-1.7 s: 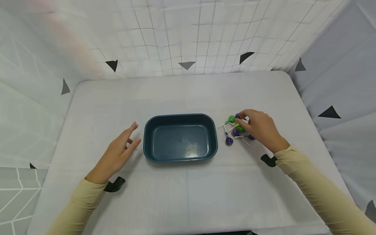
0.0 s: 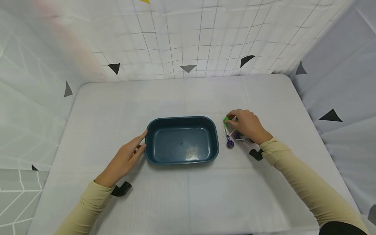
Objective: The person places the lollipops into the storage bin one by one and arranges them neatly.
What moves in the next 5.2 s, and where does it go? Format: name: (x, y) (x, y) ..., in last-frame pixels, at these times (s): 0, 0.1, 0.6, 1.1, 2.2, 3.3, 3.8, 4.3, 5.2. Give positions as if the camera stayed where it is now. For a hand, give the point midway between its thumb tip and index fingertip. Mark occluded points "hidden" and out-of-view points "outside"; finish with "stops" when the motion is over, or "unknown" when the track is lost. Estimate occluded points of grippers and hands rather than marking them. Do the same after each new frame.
green lollipop: (226, 120) (226, 120) (226, 119) (225, 117) (217, 117) (205, 122) (200, 123) (194, 124) (188, 126)
right hand: (231, 121) (231, 120) (231, 119) (229, 117) (221, 118) (209, 123) (204, 124) (199, 126) (191, 127)

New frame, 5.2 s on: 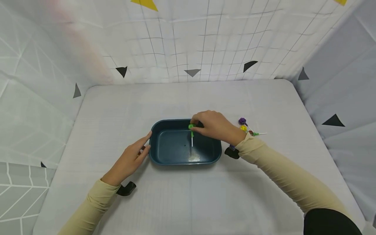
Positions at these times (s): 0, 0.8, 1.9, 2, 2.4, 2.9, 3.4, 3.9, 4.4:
green lollipop: (192, 127) (185, 129) (176, 131) (175, 131) (172, 133) (168, 134) (165, 136) (162, 137) (160, 138)
right hand: (195, 129) (188, 130) (180, 133) (179, 133) (175, 134) (172, 135) (169, 137) (166, 138) (163, 139)

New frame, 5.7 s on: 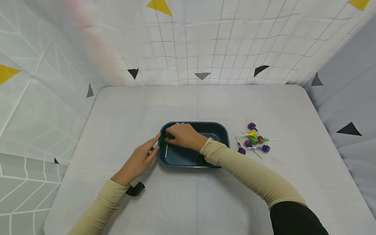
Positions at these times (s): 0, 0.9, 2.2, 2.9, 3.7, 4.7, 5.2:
right hand: (171, 141) (171, 140) (197, 130) (212, 127) (235, 126) (258, 135) (263, 139)

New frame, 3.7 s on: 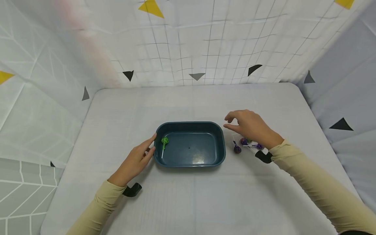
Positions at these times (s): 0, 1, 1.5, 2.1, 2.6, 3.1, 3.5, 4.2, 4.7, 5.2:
red and green lollipop: hidden hidden (255, 135) (255, 135) (256, 135) (258, 134) (259, 132) (255, 131) (251, 130) (245, 129)
right hand: (230, 124) (252, 133) (258, 137) (260, 137) (259, 138) (262, 136) (263, 134) (259, 133) (256, 132) (250, 130)

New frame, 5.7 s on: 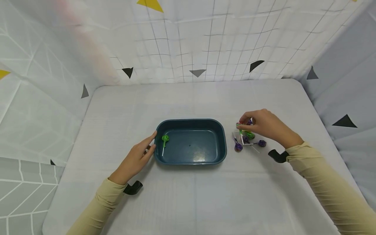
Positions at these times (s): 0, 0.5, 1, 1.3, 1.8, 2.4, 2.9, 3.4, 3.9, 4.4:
red and green lollipop: (239, 125) (231, 126) (223, 127) (218, 128) (213, 128) (207, 130) (202, 130) (197, 131) (194, 131) (188, 131)
right hand: (243, 127) (235, 128) (226, 129) (222, 129) (216, 131) (211, 132) (205, 132) (201, 132) (197, 132) (191, 132)

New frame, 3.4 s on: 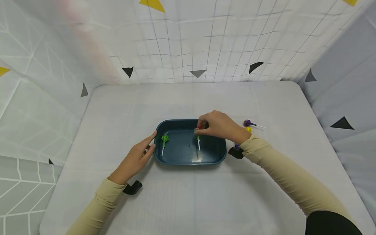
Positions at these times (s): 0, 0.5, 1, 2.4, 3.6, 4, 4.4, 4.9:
red and green lollipop: (197, 131) (194, 131) (188, 131) (173, 139) stops
right hand: (201, 132) (197, 132) (192, 132) (176, 140) stops

